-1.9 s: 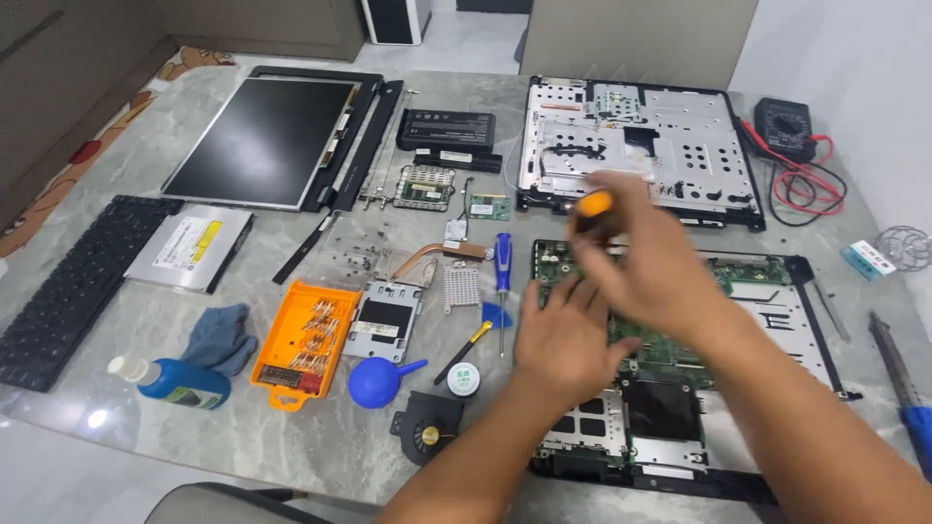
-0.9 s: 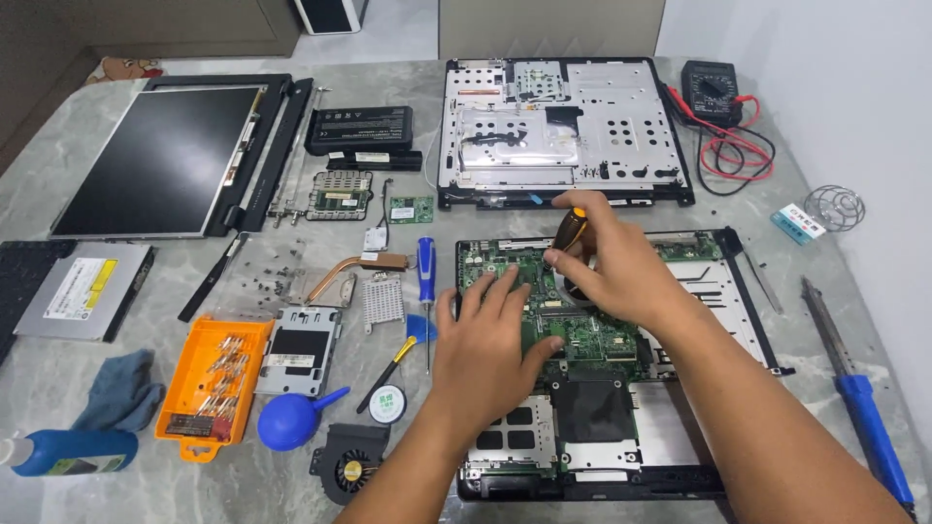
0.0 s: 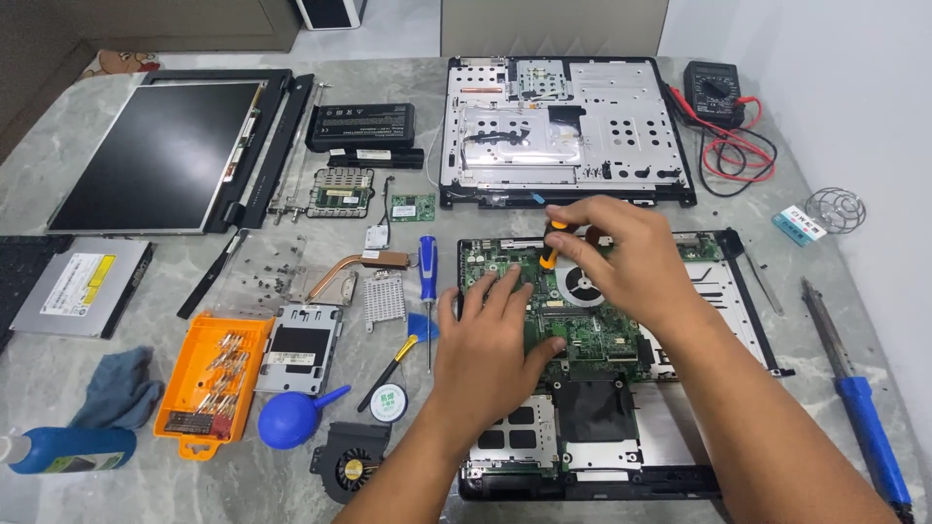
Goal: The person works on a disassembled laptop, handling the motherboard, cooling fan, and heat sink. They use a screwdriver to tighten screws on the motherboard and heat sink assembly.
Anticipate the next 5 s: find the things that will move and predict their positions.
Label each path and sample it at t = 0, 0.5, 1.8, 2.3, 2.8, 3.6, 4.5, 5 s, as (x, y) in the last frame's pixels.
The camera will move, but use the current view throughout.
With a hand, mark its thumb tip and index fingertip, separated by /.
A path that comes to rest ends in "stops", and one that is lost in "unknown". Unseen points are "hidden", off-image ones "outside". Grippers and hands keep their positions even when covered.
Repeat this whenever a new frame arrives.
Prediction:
orange and black screwdriver: (552, 247) (548, 245) (544, 247) (549, 245) (549, 241) (576, 217) (523, 244) (355, 339)
left hand: (562, 341)/(526, 290) (561, 341)/(527, 291) (558, 342)/(524, 290) (555, 337)/(516, 285) (547, 329)/(508, 260) (546, 326)/(516, 255) (530, 464)/(537, 428) (375, 487)/(315, 442)
right hand: (553, 237)/(551, 217) (548, 238)/(546, 218) (529, 239)/(554, 227) (542, 245)/(565, 225) (544, 243)/(564, 220) (576, 220)/(604, 199) (537, 262)/(553, 245) (355, 363)/(333, 353)

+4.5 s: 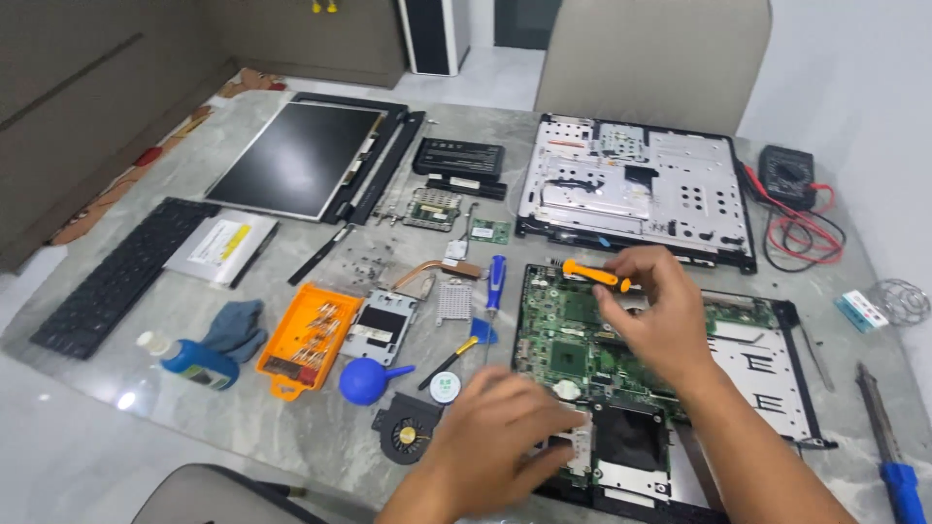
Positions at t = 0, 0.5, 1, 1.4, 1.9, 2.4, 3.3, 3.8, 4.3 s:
orange and black screwdriver: (590, 274) (432, 325) (420, 332) (425, 325) stops
black cooling fan: (406, 429) (407, 431) (399, 437) (403, 437) (394, 454) (526, 466) (639, 309) stops
left hand: (574, 447)/(583, 421) (427, 452)/(387, 400) (419, 458)/(358, 399) (424, 461)/(387, 408) (421, 486)/(346, 432) (509, 522)/(472, 425) (613, 332)/(624, 269) (610, 321)/(617, 288) (608, 322)/(615, 306)
right hand: (601, 288)/(619, 275) (431, 343)/(418, 328) (407, 368)/(402, 352) (437, 444)/(441, 421) (426, 479)/(434, 479) (575, 471)/(577, 471) (670, 311)/(668, 305) stops

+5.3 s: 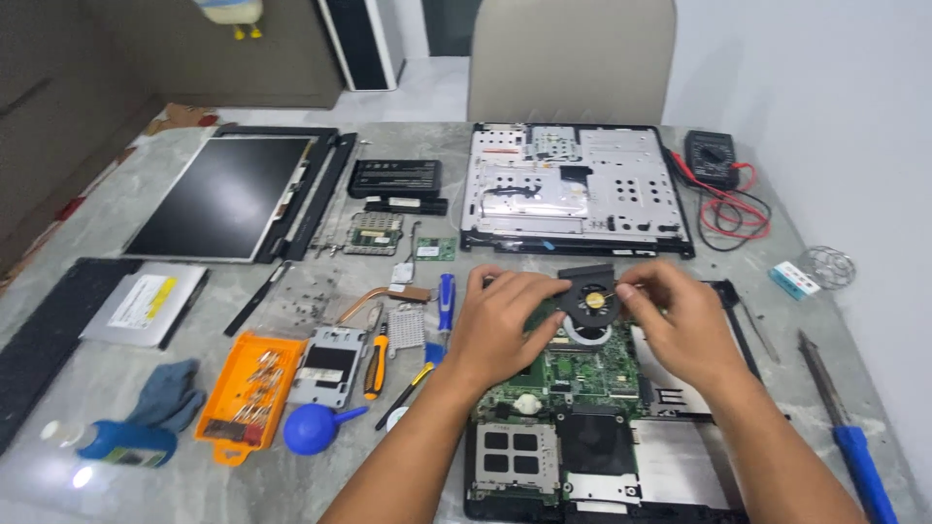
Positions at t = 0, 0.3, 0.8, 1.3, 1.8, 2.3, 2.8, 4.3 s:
black cooling fan: (590, 297) (594, 303) (516, 351) (410, 485) (412, 473) (421, 474) stops
copper heat sink pipe: (379, 291) (379, 291) (373, 291) (380, 282) (361, 242) (423, 293) (479, 305) (548, 295)
left hand: (559, 312)/(566, 283) (495, 301)/(494, 259) (366, 334)/(358, 296) (375, 326)/(357, 301) (358, 304)/(337, 254) (432, 377)/(382, 327) (462, 400)/(457, 334) (523, 333)/(533, 311)
right hand: (624, 289)/(619, 281) (624, 286)/(621, 281) (541, 345)/(535, 335) (426, 464)/(428, 465) (422, 449)/(425, 426) (441, 379)/(447, 339) (509, 374)/(507, 355) (596, 302)/(588, 291)

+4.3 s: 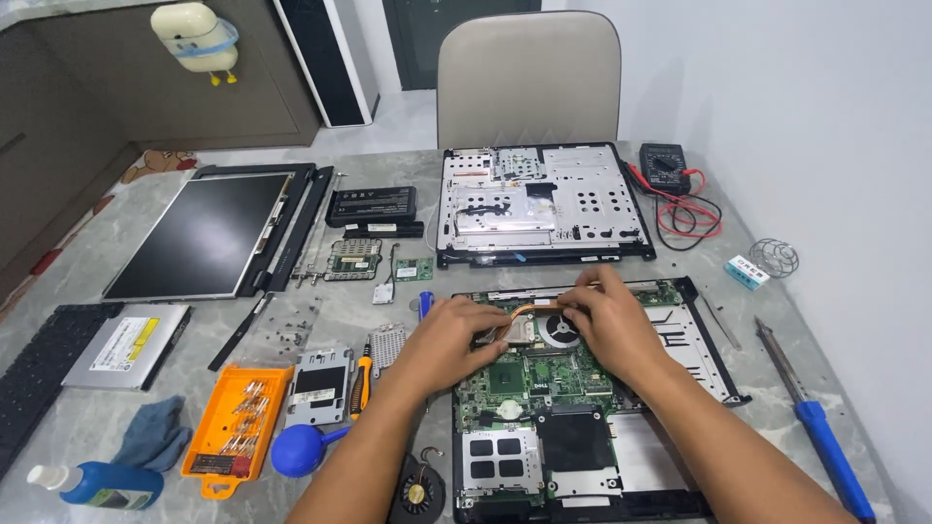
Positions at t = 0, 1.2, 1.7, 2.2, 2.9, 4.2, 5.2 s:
black cooling fan: (417, 491) (417, 491) (417, 491) (417, 491) (417, 491) (417, 491) (401, 513)
left hand: (504, 346)/(512, 324) (504, 347)/(509, 314) (477, 345)/(484, 304) (476, 338)/(482, 305) (480, 341)/(487, 310) (477, 341)/(487, 307) (283, 258)/(290, 259)
right hand: (571, 311)/(563, 302) (543, 337)/(539, 331) (544, 337)/(540, 333) (542, 336)/(537, 331) (543, 338)/(539, 334) (542, 335)/(535, 331) outside/(364, 501)

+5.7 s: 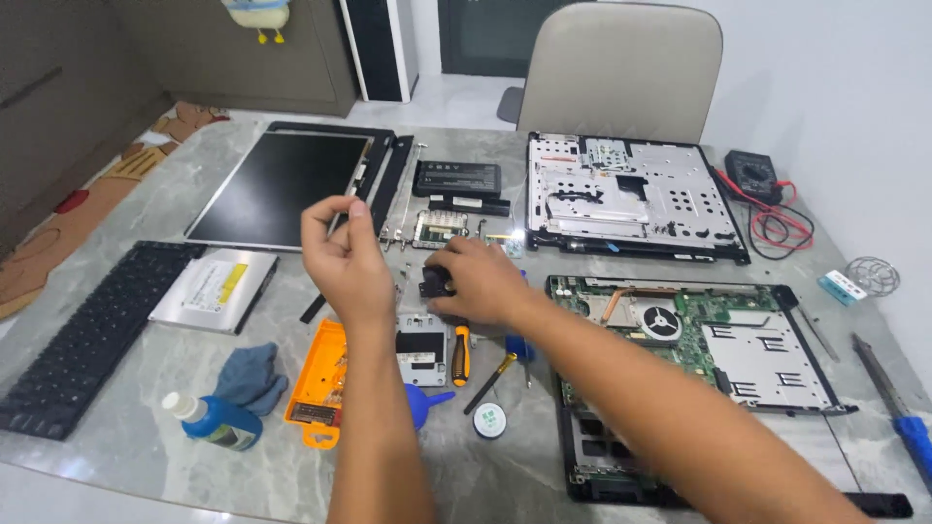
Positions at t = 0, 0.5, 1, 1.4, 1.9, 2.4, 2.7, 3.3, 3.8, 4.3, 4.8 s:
blue screwdriver: (524, 288) (518, 299) (539, 283) (724, 208) (709, 267) (712, 265) (709, 269) (701, 264) (695, 263) (704, 263) (696, 266)
left hand: (354, 208)/(354, 204) (386, 208)/(384, 201) (464, 219)/(468, 218) (592, 315)/(599, 293) (603, 321)/(605, 302) (603, 320)/(602, 304) (601, 326)/(601, 302) (603, 327)/(613, 321) (601, 327)/(610, 321) (627, 345)/(635, 327) (607, 334)/(617, 317)
right hand: (432, 304)/(432, 265) (515, 263)/(521, 248) (526, 269)/(524, 246) (748, 193)/(754, 166) (712, 264)/(721, 228) (716, 260)/(721, 227) (710, 264)/(722, 223) (691, 268)/(708, 222) (682, 276)/(703, 223) (703, 259)/(709, 223) (700, 247)/(712, 236)

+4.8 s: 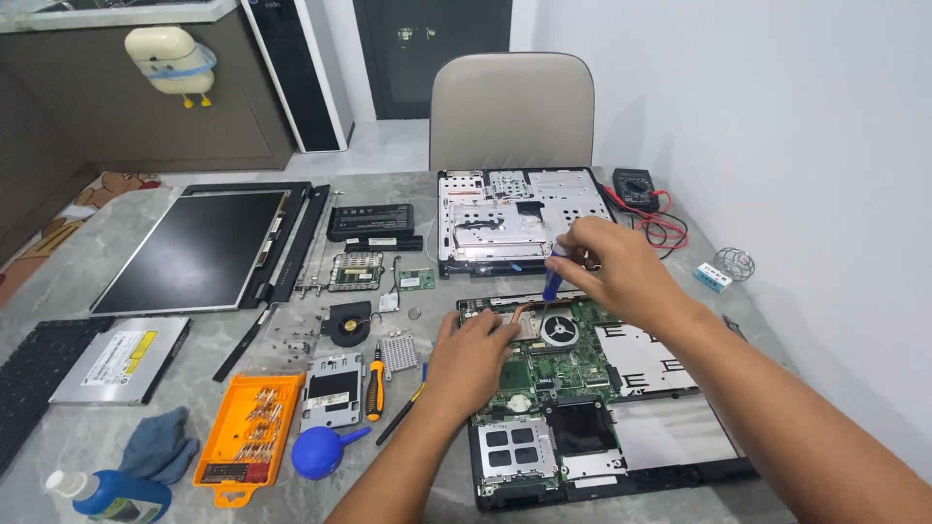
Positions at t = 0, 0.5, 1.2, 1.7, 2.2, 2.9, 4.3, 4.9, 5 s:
blue screwdriver: (555, 278) (561, 281) (561, 282) (553, 273) (503, 284) (495, 286) (492, 288) (494, 288) (503, 288)
left hand: (505, 350)/(515, 333) (494, 343)/(507, 331) (490, 343)/(504, 308) (483, 346)/(484, 283) stops
right hand: (557, 261)/(565, 250) (555, 261)/(569, 245) (554, 260)/(559, 243) (554, 279)/(554, 238) (507, 286)/(506, 250) (493, 286)/(493, 251) (481, 288)/(491, 263) (495, 280)/(491, 259) (497, 284)/(506, 264)

